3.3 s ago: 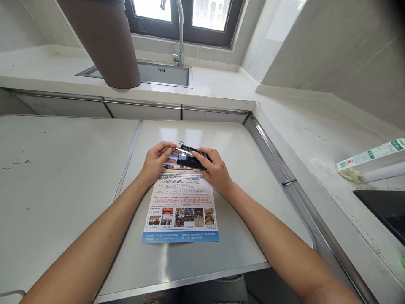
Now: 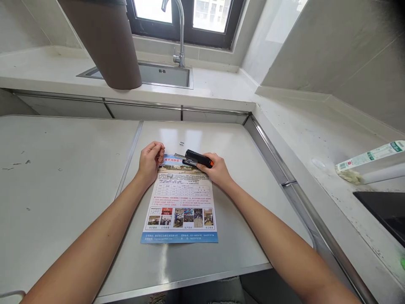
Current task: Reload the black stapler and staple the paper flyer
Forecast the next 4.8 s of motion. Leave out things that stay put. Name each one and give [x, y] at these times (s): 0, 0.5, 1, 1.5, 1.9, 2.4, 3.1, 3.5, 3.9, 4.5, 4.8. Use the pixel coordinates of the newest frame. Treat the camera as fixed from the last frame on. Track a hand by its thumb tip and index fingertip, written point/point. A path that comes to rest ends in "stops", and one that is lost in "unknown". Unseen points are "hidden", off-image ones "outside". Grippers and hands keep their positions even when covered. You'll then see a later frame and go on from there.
colorful paper flyer: [181, 198] [181, 198] [189, 200] [190, 201] [189, 201] [186, 200] [191, 199] stops
left hand: [164, 145]/[163, 150] [166, 147]/[165, 151] [168, 148]/[168, 152] [168, 148]/[168, 152] [169, 148]/[170, 152] [172, 148]/[172, 153] [176, 152]/[176, 158] [176, 151]/[176, 158] [177, 152]/[176, 159] [175, 152]/[176, 158] [171, 151]/[173, 156]
right hand: [197, 164]/[198, 160] [197, 163]/[198, 158] [199, 160]/[203, 152] [177, 192]/[168, 184] [174, 194]/[167, 181] [176, 188]/[172, 187] [208, 157]/[205, 158] [198, 169]/[195, 167] [184, 179]/[182, 182] [184, 184]/[179, 188] [186, 184]/[179, 189]

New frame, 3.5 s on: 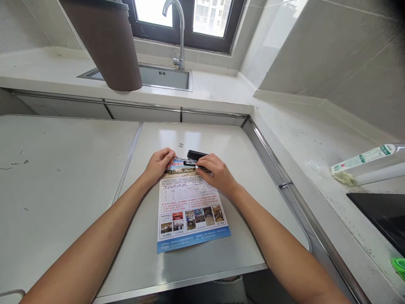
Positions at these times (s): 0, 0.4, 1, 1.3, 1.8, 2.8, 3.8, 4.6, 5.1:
left hand: [176, 153]/[176, 159] [177, 154]/[176, 160] [175, 153]/[175, 159] [170, 153]/[172, 158] [176, 159]/[179, 160] [176, 162]/[178, 158] [178, 151]/[181, 148] [156, 155]/[157, 148] [174, 178]/[178, 175]
right hand: [197, 170]/[194, 169] [183, 180]/[181, 183] [183, 185]/[178, 189] [185, 185]/[179, 190] [184, 193]/[174, 198] [224, 155]/[218, 153] [200, 166]/[197, 156] [199, 166]/[195, 156] [202, 162]/[200, 151]

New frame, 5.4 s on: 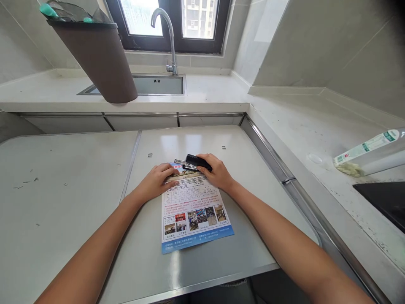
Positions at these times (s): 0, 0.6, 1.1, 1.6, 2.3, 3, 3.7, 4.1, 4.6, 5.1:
black stapler: [197, 164] [196, 166] [196, 166] [197, 166] [194, 171] stops
small strip of staples: [150, 155] [150, 159] [152, 161] [169, 167] [169, 171] hidden hidden hidden hidden hidden
left hand: [178, 182]/[179, 176] [149, 162]/[153, 159] [151, 162]/[153, 162] [168, 169]/[170, 166] [170, 172]/[170, 168] [171, 173]/[171, 170] [172, 174]/[172, 170] [171, 174]/[172, 170] [173, 175]/[174, 172] [175, 176]/[174, 174]
right hand: [198, 167]/[195, 157] [197, 168]/[194, 159] [198, 168]/[193, 159] [197, 169]/[193, 160] [195, 175]/[190, 165] stops

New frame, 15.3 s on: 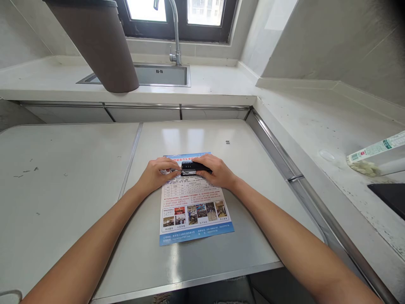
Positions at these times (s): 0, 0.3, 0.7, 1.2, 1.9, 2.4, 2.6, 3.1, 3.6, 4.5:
black stapler: [196, 168] [196, 167] [198, 172] [207, 151] [215, 148] [210, 164] [205, 165] [202, 167] stops
colorful paper flyer: [192, 197] [192, 197] [192, 197] [192, 197] [182, 194] [180, 188] [183, 190] [184, 191] stops
left hand: [180, 172]/[181, 171] [180, 173]/[181, 173] [179, 174]/[181, 169] [175, 164]/[176, 157] [159, 162]/[172, 162] [157, 156]/[168, 156] [158, 158]/[169, 157] stops
right hand: [197, 172]/[191, 162] [197, 172]/[192, 162] [200, 172]/[193, 164] [209, 154]/[207, 145] [221, 149]/[215, 140] [209, 154]/[209, 164] [205, 156]/[206, 166] [202, 159]/[204, 169] [202, 160]/[204, 169] [202, 162]/[204, 165]

